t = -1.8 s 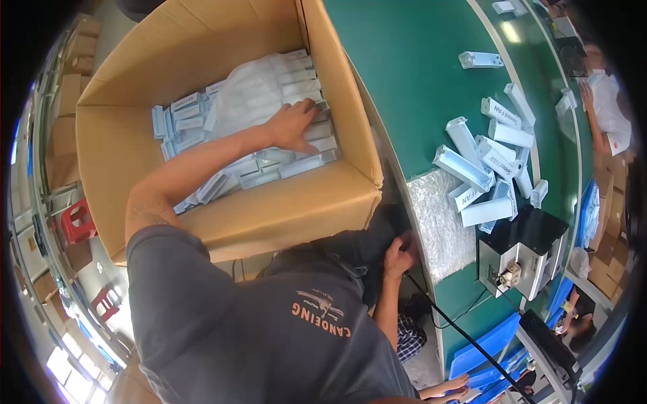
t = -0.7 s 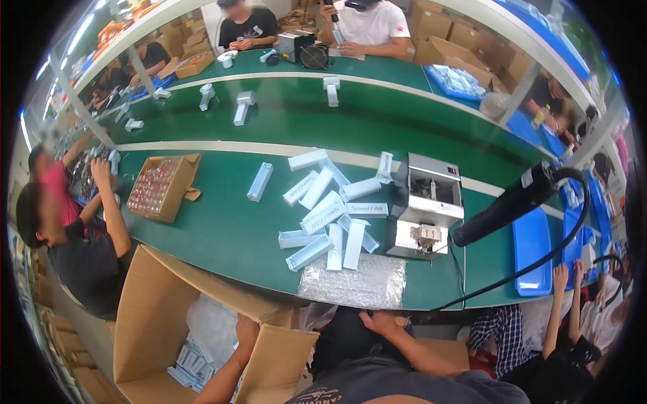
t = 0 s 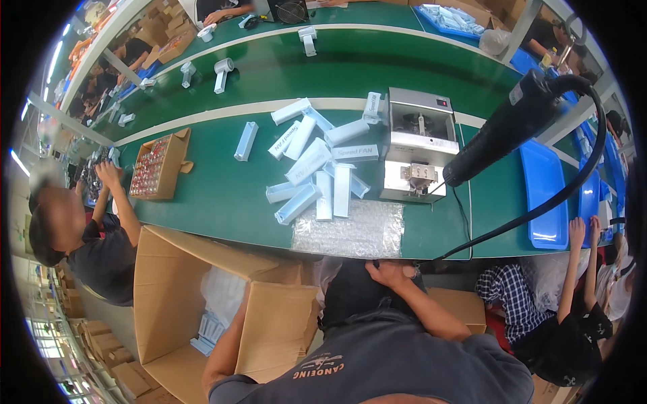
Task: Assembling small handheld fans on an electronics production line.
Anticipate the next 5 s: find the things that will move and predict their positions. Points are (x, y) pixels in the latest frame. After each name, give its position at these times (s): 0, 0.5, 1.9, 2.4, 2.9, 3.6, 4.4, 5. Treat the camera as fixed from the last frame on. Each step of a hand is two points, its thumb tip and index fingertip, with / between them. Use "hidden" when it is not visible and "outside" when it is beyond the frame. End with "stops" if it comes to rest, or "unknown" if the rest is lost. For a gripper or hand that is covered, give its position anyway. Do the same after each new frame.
bunch of light blue fan handle shells: hidden hidden (227, 286) (176, 209) (258, 165) stops
light blue Speed FAN handle shell: hidden hidden hidden hidden (231, 160) (220, 170) (364, 222) (381, 214)
left hand: (270, 289)/(271, 278) (266, 290)/(270, 280) (219, 301)/(226, 288) (168, 237)/(170, 194) (251, 178)/(236, 149) (225, 182)/(219, 165) (361, 222)/(366, 213) (362, 233)/(369, 195)
right hand: (366, 263)/(370, 247) (365, 264)/(367, 247) (370, 260)/(372, 248) (371, 258)/(371, 248) (374, 259)/(374, 249) (371, 261)/(371, 251) (392, 244)/(401, 208) (402, 231)/(414, 200)

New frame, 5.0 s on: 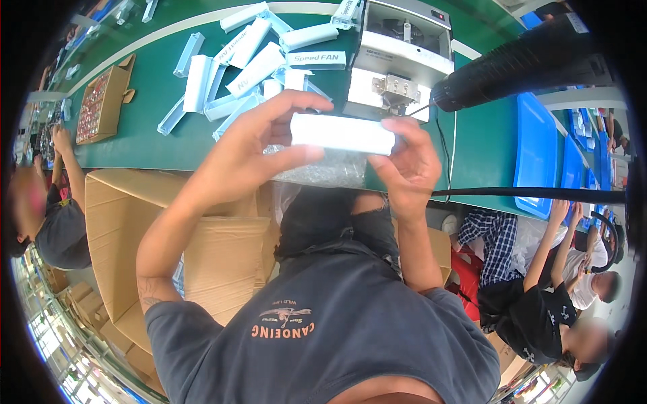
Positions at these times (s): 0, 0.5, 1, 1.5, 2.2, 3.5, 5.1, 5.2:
light blue Speed FAN handle shell: (342, 134) (347, 131) (339, 130) (343, 128) (328, 147) (291, 186) (291, 178) (291, 179)
left hand: (313, 158)/(326, 108) (315, 148)/(324, 107) (312, 146)/(318, 110) (313, 141)/(318, 110) (311, 171)/(321, 133) (279, 198)/(277, 175) (279, 196)/(276, 170) (280, 196)/(278, 170)
right hand: (368, 157)/(387, 120) (383, 148)/(384, 133) (381, 114)/(364, 124) (393, 133)/(392, 99) (342, 149)/(343, 127) (443, 134)/(444, 135) (446, 139)/(448, 141) (447, 140)/(448, 142)

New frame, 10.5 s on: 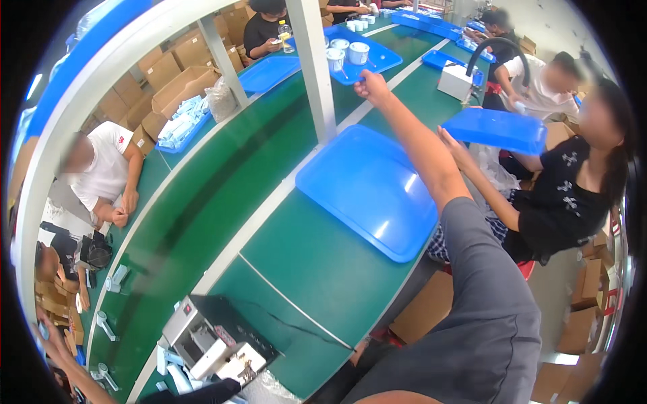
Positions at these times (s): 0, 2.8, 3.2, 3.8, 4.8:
light blue Speed FAN handle shell: hidden (148, 403) outside outside outside
blue plastic tray of fan heads: (356, 59) (300, 311) stops

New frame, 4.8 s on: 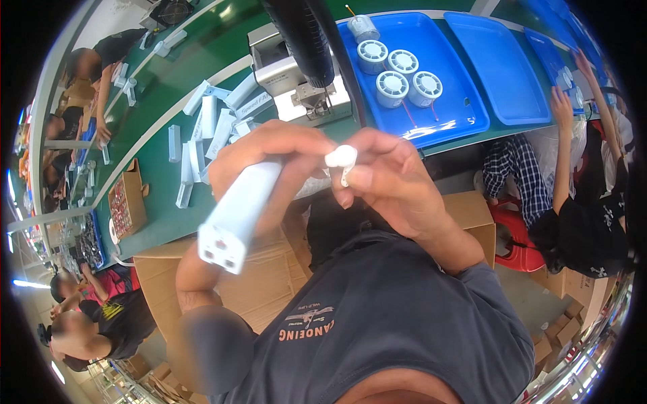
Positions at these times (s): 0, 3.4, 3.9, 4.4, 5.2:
light blue Speed FAN handle shell: (241, 210) (149, 194) (216, 120) (390, 86) (420, 90)
round light blue fan head with wires: (392, 88) (392, 88) (392, 88) (427, 130) (435, 129)
left hand: (317, 162)/(316, 145) (198, 246)/(234, 158) (248, 155)/(239, 84) (410, 89)/(407, 80) (434, 108)/(426, 81)
right hand: (356, 174)/(338, 157) (600, 255)/(615, 241) (410, 118)/(416, 112) (436, 103)/(438, 102) (445, 117)/(452, 99)

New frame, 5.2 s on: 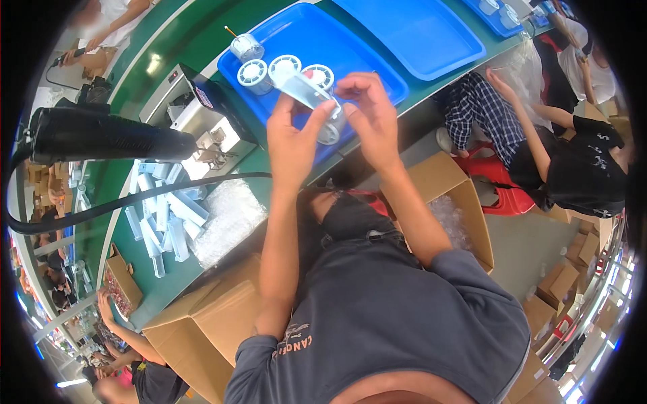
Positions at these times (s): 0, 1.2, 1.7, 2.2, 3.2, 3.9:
light blue Speed FAN handle shell: (306, 92) (337, 115) (338, 98) (330, 26) outside hidden
round light blue fan head with wires: (329, 128) (303, 132) (306, 125) (290, 55) outside hidden
left hand: (327, 104)/(312, 79) (333, 135)/(319, 102) (335, 135)/(316, 101) (269, 317)/(273, 288) (231, 225)/(238, 236) (182, 237)/(181, 242)
right hand: (342, 107)/(341, 85) (331, 127)/(334, 96) (331, 112)/(328, 80) (327, 7)/(323, 20) outside (302, 72)/(295, 69)

